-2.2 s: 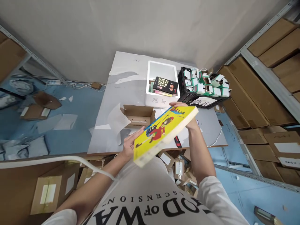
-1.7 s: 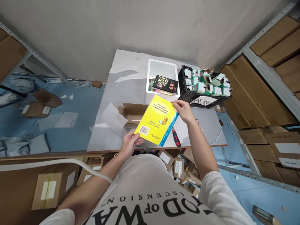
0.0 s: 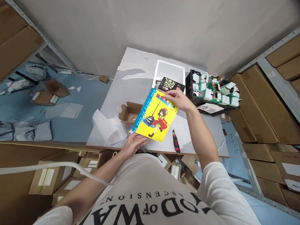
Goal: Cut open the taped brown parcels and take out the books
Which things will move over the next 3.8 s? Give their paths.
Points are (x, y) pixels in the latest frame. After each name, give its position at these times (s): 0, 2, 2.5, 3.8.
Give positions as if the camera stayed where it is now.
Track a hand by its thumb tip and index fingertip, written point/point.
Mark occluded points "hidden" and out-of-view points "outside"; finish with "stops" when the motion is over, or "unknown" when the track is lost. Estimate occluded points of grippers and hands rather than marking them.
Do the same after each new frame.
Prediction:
small brown cardboard box: (130, 114) (144, 119) (151, 124) (152, 127)
white foam wrapping sheet: (109, 128) (129, 135) (130, 139) (134, 133)
left hand: (146, 138)/(145, 134) (131, 129)/(131, 124) (127, 139)/(133, 133) (142, 130)/(137, 124)
right hand: (163, 96)/(161, 98) (156, 131)/(156, 129) (164, 134)/(162, 135) (168, 131)/(168, 134)

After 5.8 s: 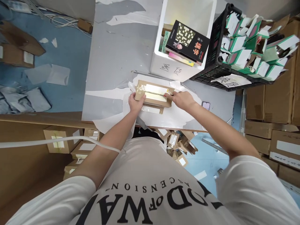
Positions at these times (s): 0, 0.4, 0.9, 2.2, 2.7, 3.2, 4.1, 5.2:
small brown cardboard box: (154, 95) (158, 97) (157, 97) outside (182, 182) (184, 166) hidden hidden
white foam wrapping sheet: (131, 111) (131, 111) (131, 111) (216, 170) (177, 145) (168, 150) hidden hidden
red and black utility knife: (171, 95) (186, 103) (184, 110) (183, 115) stops
left hand: (145, 97)/(137, 94) (146, 98)/(139, 95) (145, 98)/(139, 94) (221, 184)/(225, 163) (188, 169)/(182, 171) unknown
right hand: (176, 99)/(165, 94) (190, 107)/(179, 101) (183, 117)/(186, 109) outside/(232, 222) (183, 204)/(181, 193) (194, 178)/(194, 172) (103, 116)/(102, 102) (50, 143)/(49, 136)

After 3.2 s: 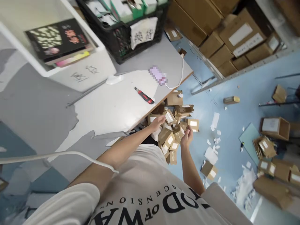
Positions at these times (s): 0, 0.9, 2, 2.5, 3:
taped brown parcel with white labels: (86, 206) (86, 206) (86, 206) (85, 205) (82, 212)
right hand: (188, 131)/(188, 126) (48, 172)/(41, 162) (70, 222)/(65, 218) (73, 212)/(69, 208) (71, 214)/(67, 209)

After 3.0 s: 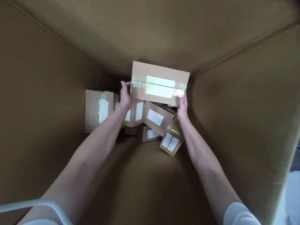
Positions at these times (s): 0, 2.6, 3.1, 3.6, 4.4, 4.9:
taped brown parcel with white labels: (159, 84) outside outside outside outside outside

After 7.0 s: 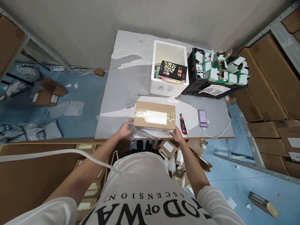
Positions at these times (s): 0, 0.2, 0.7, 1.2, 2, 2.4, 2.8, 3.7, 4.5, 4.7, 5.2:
red and black utility knife: (183, 124) (183, 124) (183, 124) (183, 124) (183, 124) (183, 124) (184, 118) (148, 113) (140, 114) (164, 114) (188, 119)
left hand: (136, 127)/(136, 121) (138, 126)/(139, 124) (138, 113)/(135, 120) (136, 111)/(136, 117) (137, 120)/(137, 122) (139, 113)/(135, 121) (139, 112)/(135, 120) (149, 127)/(151, 120) (149, 128)/(151, 121) (149, 127)/(151, 120) (152, 129)/(152, 119)
right hand: (169, 131)/(171, 123) (168, 129)/(168, 124) (172, 118)/(171, 122) (175, 119)/(172, 120) (172, 124)/(171, 121) (173, 116)/(173, 121) (179, 118)/(177, 119) (154, 118)/(147, 112) (161, 116)/(149, 113) (178, 117)/(168, 115) (193, 124)/(191, 115)

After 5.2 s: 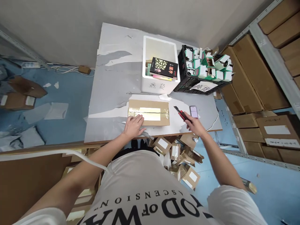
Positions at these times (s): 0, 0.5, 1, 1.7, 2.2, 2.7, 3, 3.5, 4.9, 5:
red and black utility knife: (182, 115) (176, 117) (175, 119) (170, 117) (171, 131) (170, 130) (169, 125) (169, 97) (170, 133) (174, 127)
left hand: (146, 127)/(146, 118) (150, 128)/(147, 108) (150, 127)/(147, 108) (150, 128)/(146, 107) (150, 126)/(146, 107) (133, 105)/(131, 97) (132, 102)/(132, 99) (131, 126)/(129, 121) (139, 95)/(139, 95) (135, 95)/(135, 96)
right hand: (185, 120)/(184, 111) (176, 122)/(176, 114) (177, 122)/(176, 115) (177, 122)/(176, 114) (180, 134)/(177, 126) (174, 128)/(174, 127) (172, 124)/(173, 124) (170, 97)/(170, 97) (168, 134)/(168, 131) (172, 128)/(171, 125)

